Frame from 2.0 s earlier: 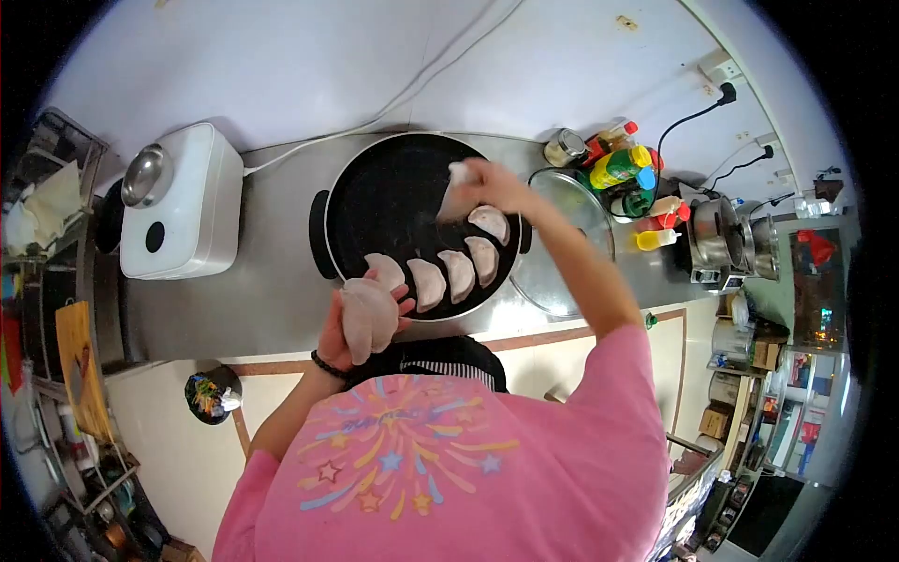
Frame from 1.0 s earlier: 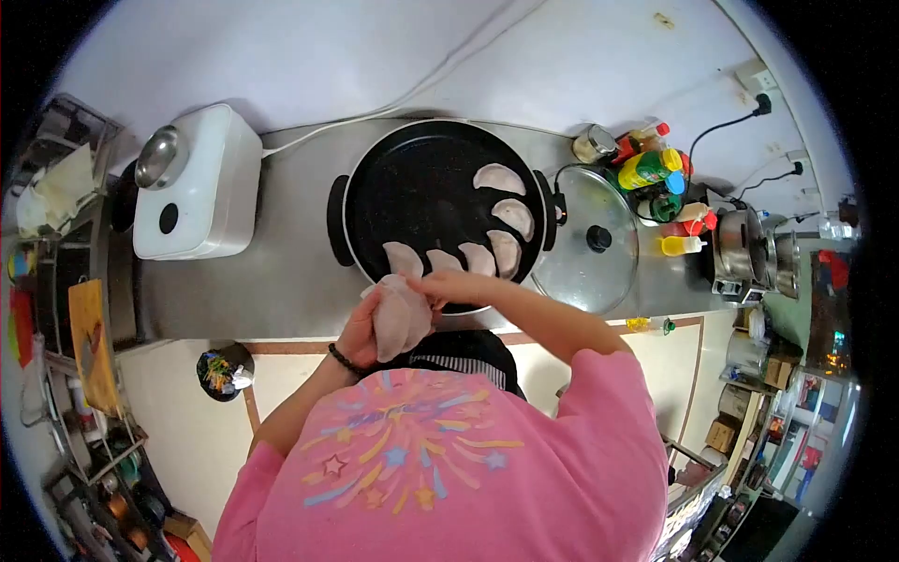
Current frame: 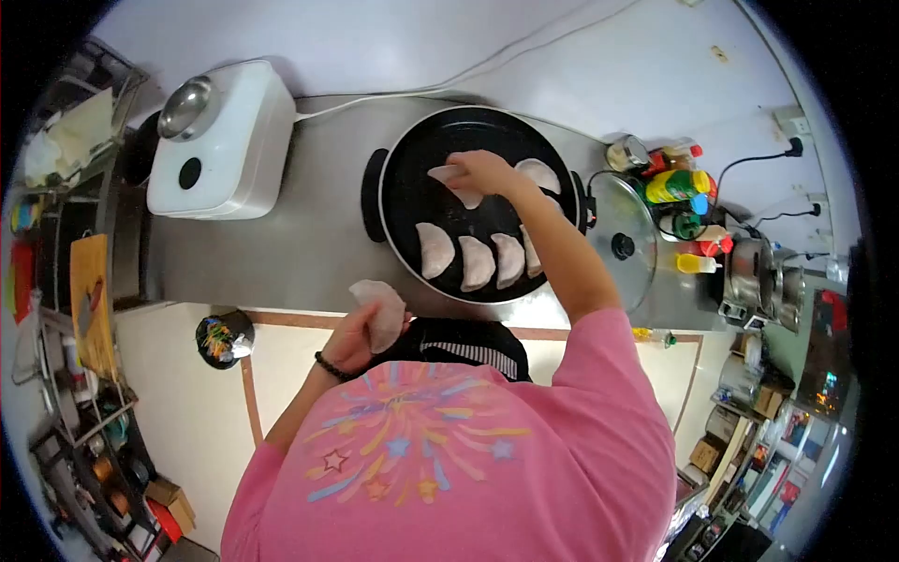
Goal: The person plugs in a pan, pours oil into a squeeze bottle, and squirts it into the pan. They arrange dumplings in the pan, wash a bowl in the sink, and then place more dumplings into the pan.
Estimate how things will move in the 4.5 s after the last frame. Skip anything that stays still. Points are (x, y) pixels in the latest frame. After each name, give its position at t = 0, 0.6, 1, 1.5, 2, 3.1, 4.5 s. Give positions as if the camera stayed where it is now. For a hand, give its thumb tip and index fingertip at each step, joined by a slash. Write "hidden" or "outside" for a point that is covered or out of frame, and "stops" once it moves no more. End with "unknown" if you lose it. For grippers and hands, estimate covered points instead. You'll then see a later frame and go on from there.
crescent dumpling: (458, 184) (507, 198) (510, 205) stops
crescent dumpling: (382, 312) (444, 261) (481, 203) (491, 196) (486, 193) (487, 199) hidden
left hand: (375, 302)/(395, 297) (445, 255)/(448, 249) (479, 199)/(468, 176) (508, 212)/(521, 201) (490, 214)/(502, 201) (503, 197)/(512, 183) (578, 521)/(584, 518)
right hand: (452, 190)/(454, 174) (504, 210)/(511, 189) (541, 213)/(543, 204) (546, 215)/(542, 203) (542, 241)/(540, 232) (546, 217)/(546, 207) outside

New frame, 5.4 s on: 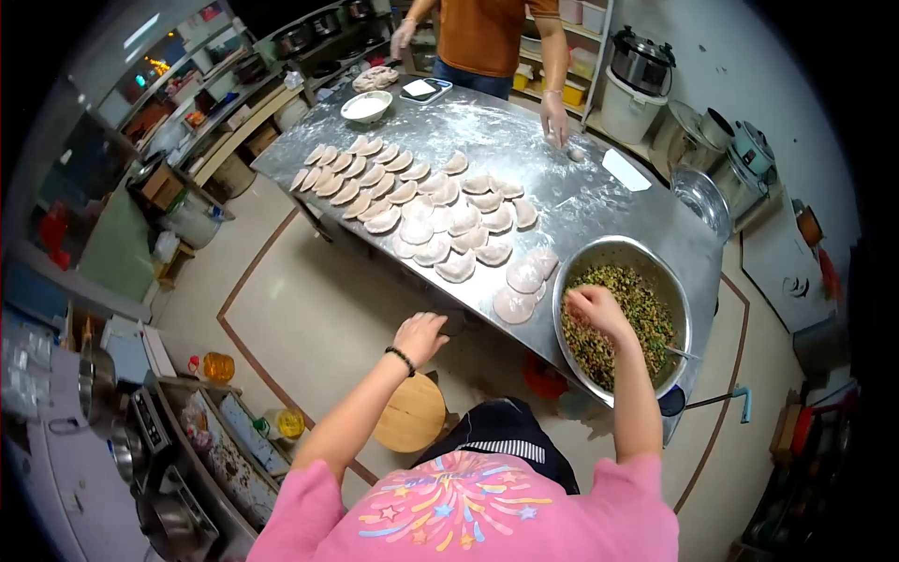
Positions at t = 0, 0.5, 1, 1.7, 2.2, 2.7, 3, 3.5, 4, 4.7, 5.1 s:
crescent dumpling: (507, 187) (507, 187) (507, 187) (499, 187) (458, 332) (388, 534) outside outside stops
crescent dumpling: (524, 212) (524, 206) (525, 212) (455, 226) (384, 357) outside outside outside outside outside outside
crescent dumpling: (455, 267) (464, 255) (471, 264) (472, 233) (506, 439) outside outside outside outside outside outside
left hand: (444, 340)/(443, 320) (470, 269)/(464, 254) (474, 284)/(466, 271) (425, 222)/(461, 226) (360, 358)/(393, 341) unknown
right hand: (571, 294)/(571, 306) (520, 205)/(532, 208) (519, 216)/(527, 212) (508, 189)/(512, 183) (508, 195)/(506, 201) unknown

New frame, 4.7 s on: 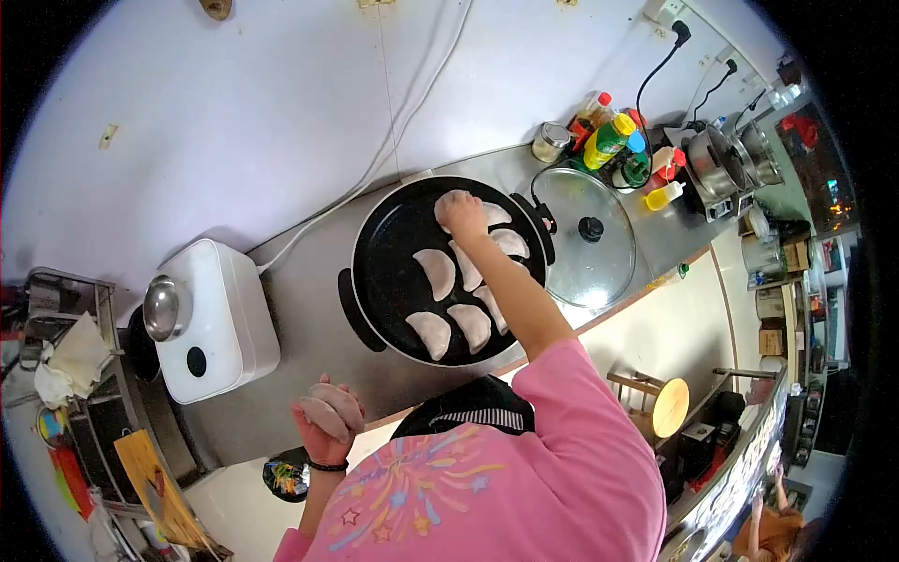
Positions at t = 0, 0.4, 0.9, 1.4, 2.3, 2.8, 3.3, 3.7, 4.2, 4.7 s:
crescent dumpling: (493, 308) (493, 308) (493, 308) (493, 308) (493, 308) (493, 308) (510, 303) (510, 301) (523, 307) (523, 307)
crescent dumpling: (324, 416) (371, 390) (424, 279) (412, 216) (422, 219) stops
crescent dumpling: (341, 405) (394, 376) (370, 361) (402, 383) (399, 237) (389, 229) stops
left hand: (292, 403)/(328, 377) (340, 370)/(374, 348) (343, 349)/(372, 327) (397, 379)/(410, 369) (406, 247)/(400, 222) (417, 241)/(406, 207) (422, 240)/(411, 208) (410, 245)/(403, 215) (442, 285)/(452, 260) (447, 289)/(447, 262)
right hand: (448, 217)/(448, 204) (373, 318)/(388, 334) (435, 261)/(435, 265) (423, 234)/(422, 220) (485, 303)/(483, 292) (453, 274)/(452, 257) (493, 288)/(497, 276) (493, 292)/(496, 282) (479, 271)/(477, 252) (509, 251)/(505, 245)

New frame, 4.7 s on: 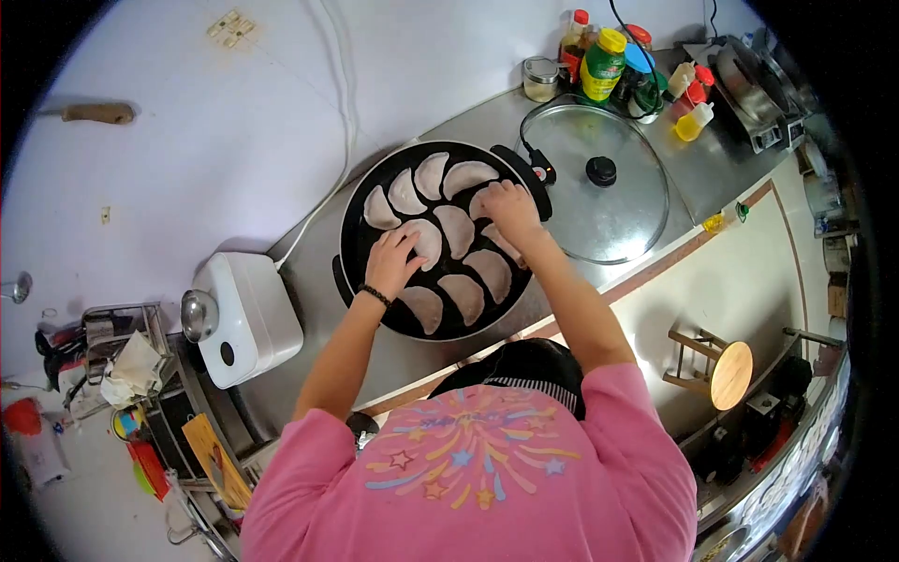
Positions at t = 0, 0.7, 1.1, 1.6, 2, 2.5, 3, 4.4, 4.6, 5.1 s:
crescent dumpling: (492, 274) (492, 274) (477, 280) (472, 276) (472, 276) (477, 274) (492, 269) stops
left hand: (424, 262)/(419, 236) (401, 339)/(393, 313) (386, 353)/(376, 330) (370, 371)/(359, 351) (369, 378)/(360, 358) (368, 381)/(361, 361) (374, 391)/(367, 372) (681, 321)/(677, 309) (732, 307)/(729, 296) (783, 434)/(782, 430)
right hand: (492, 211)/(486, 205) (507, 238)/(501, 231) (490, 277)/(487, 263) (464, 306)/(449, 288) (429, 319)/(414, 309) (477, 282)/(465, 268) (469, 301)/(455, 287) (728, 475)/(728, 474) (757, 474)/(754, 472) (760, 498)/(755, 496)

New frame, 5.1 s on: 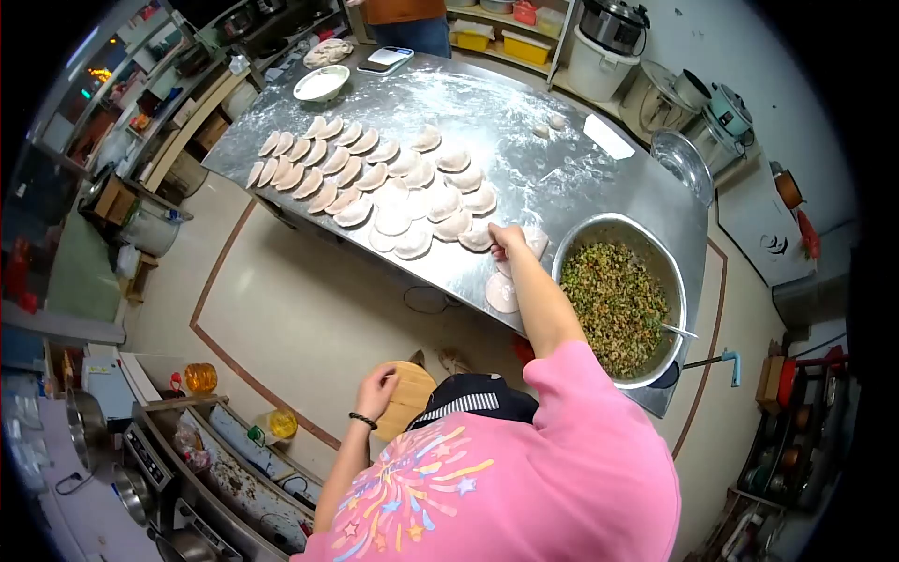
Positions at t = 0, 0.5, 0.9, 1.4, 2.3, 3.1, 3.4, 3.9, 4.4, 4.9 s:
crescent dumpling: (466, 180) (466, 180) (466, 180) (466, 180) (462, 180) (355, 552) outside outside outside outside
crescent dumpling: (480, 200) (480, 200) (479, 203) (482, 190) (386, 363) outside outside outside outside outside
crescent dumpling: (478, 236) (456, 218) (451, 243) (422, 252) (396, 325) outside outside outside outside outside
left hand: (394, 376)/(390, 367) (450, 273)/(432, 247) (444, 241)/(454, 251) (408, 246)/(421, 247) (348, 337)/(391, 324) outside outside outside outside outside
right hand: (488, 226)/(492, 241) (451, 234)/(461, 222) (488, 186)/(498, 192) (476, 191)/(486, 180) (468, 193)/(470, 178) (362, 561)/(355, 553) outside outside outside outside

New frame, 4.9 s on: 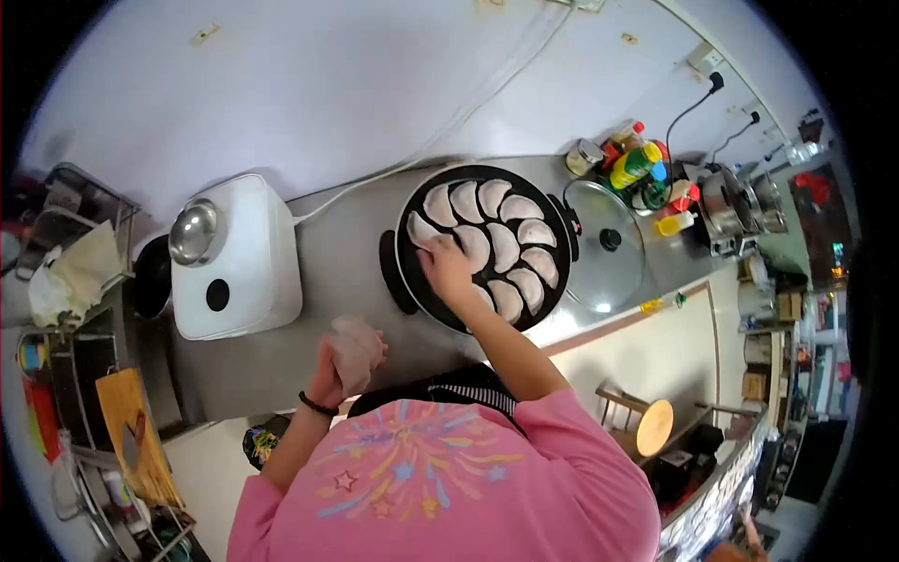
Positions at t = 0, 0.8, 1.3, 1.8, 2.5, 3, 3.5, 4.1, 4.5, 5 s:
crescent dumpling: (482, 299) (482, 299) (482, 299) (491, 301) (505, 302) stops
crescent dumpling: (507, 299) (507, 299) (507, 299) (507, 299) (507, 299) (528, 282) (532, 286) (532, 286) (532, 286) hidden
crescent dumpling: (528, 288) (528, 288) (528, 288) (528, 288) (528, 288) (528, 288) (544, 266) stops
crescent dumpling: (350, 360) (431, 267) (425, 266) (427, 259) (445, 253) (445, 253) (445, 253) (445, 253) (425, 257) (430, 265)
crescent dumpling: (364, 340) (398, 335) (465, 286) (452, 291) (454, 288) (452, 291) stops
left hand: (323, 334)/(365, 323) (397, 333)/(411, 328) (452, 262)/(446, 261) (439, 270)/(446, 261) (451, 294)/(453, 289) (468, 274)/(476, 262) (471, 257)/(480, 242) (385, 348)/(385, 334) (374, 355)/(372, 343) (359, 359)/(357, 347)
right hand: (421, 260)/(425, 261) (452, 260)/(461, 255) (478, 280)/(479, 274) (478, 295)/(479, 279) (509, 306)/(511, 286) (510, 283)/(513, 265) (523, 256)/(525, 242) (457, 296)/(454, 285) (427, 270)/(424, 254) (510, 268)/(510, 257)

